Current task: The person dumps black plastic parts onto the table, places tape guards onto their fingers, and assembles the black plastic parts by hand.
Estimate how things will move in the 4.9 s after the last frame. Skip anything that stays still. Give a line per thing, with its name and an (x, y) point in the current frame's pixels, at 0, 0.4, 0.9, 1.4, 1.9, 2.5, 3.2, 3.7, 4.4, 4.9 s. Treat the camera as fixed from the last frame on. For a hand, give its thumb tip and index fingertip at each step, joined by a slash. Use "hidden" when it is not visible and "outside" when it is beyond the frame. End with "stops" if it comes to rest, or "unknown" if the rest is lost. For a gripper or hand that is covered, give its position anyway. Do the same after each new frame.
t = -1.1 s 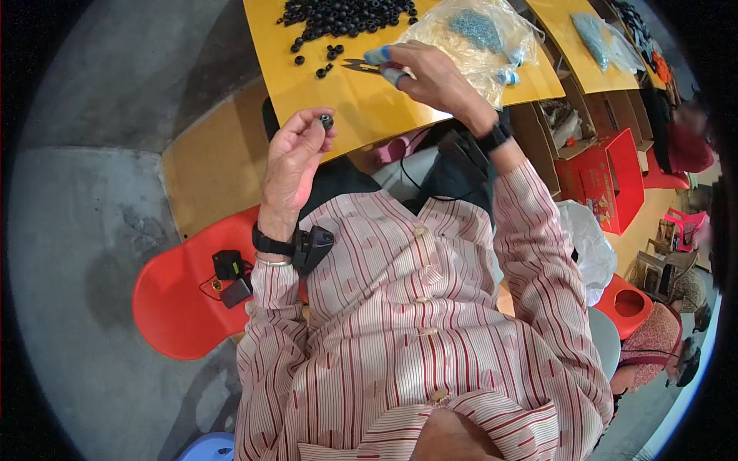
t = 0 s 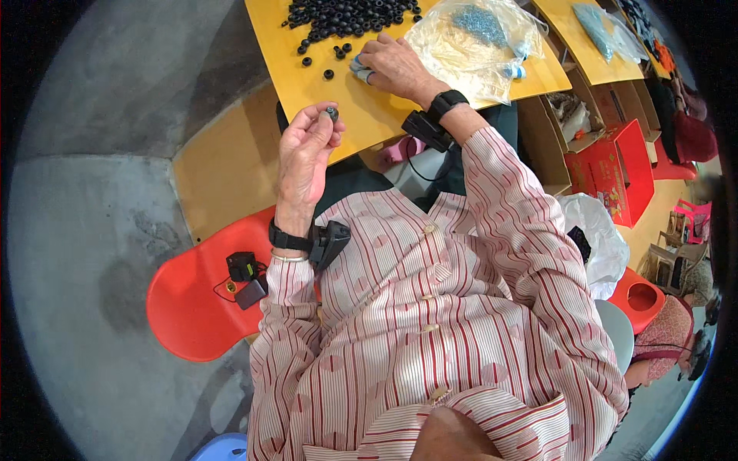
black thread snips: (355, 67) (367, 67) (388, 68) stops
small round black plastic part: (332, 113) (339, 107) (333, 99) (344, 92) (357, 84) (384, 89) (407, 109) (407, 114) (413, 124) (413, 121)
small round black plastic part: hidden hidden hidden hidden (370, 99) (395, 105) (421, 100) (416, 105) hidden hidden
left hand: (327, 119)/(332, 107) (337, 114)/(339, 102) (333, 102)/(334, 93) (358, 94)/(354, 85) (353, 88)/(354, 78) (378, 93)/(385, 81) (396, 103)/(412, 102) (398, 104)/(407, 104) (408, 133)/(411, 123) (407, 132)/(412, 123)
right hand: (374, 75)/(363, 65) (365, 79)/(364, 74) (370, 84)/(366, 68) (385, 108)/(383, 92) (389, 115)/(387, 70) (407, 115)/(407, 74) (429, 109)/(425, 70) (422, 114)/(418, 79) (427, 128)/(420, 97) (424, 129)/(417, 98)

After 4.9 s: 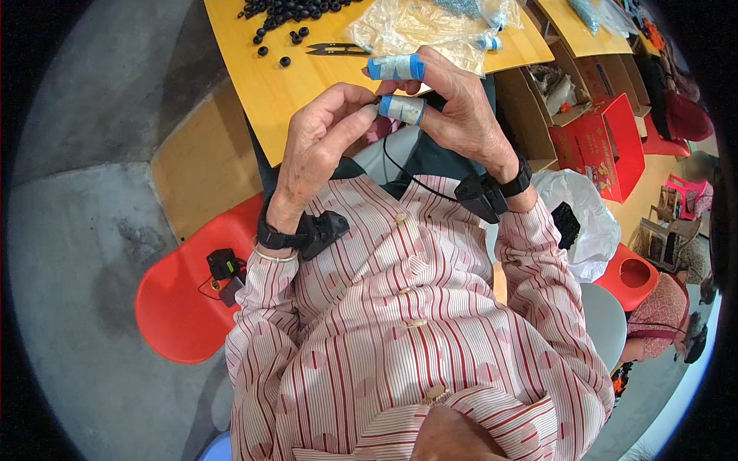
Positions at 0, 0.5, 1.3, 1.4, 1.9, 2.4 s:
small round black plastic part: hidden (367, 104) (376, 107) (377, 109) (382, 113) (385, 115)
left hand: (369, 114)/(376, 104) (356, 98)/(367, 92) (368, 103)/(376, 96) (369, 104)/(375, 96) (368, 106)/(379, 101) (370, 107)/(383, 105)
right hand: (388, 110)/(378, 77) (404, 119)/(392, 77) (410, 124)/(399, 96) (411, 123)/(399, 96) (419, 124)/(403, 97) (425, 123)/(399, 92)

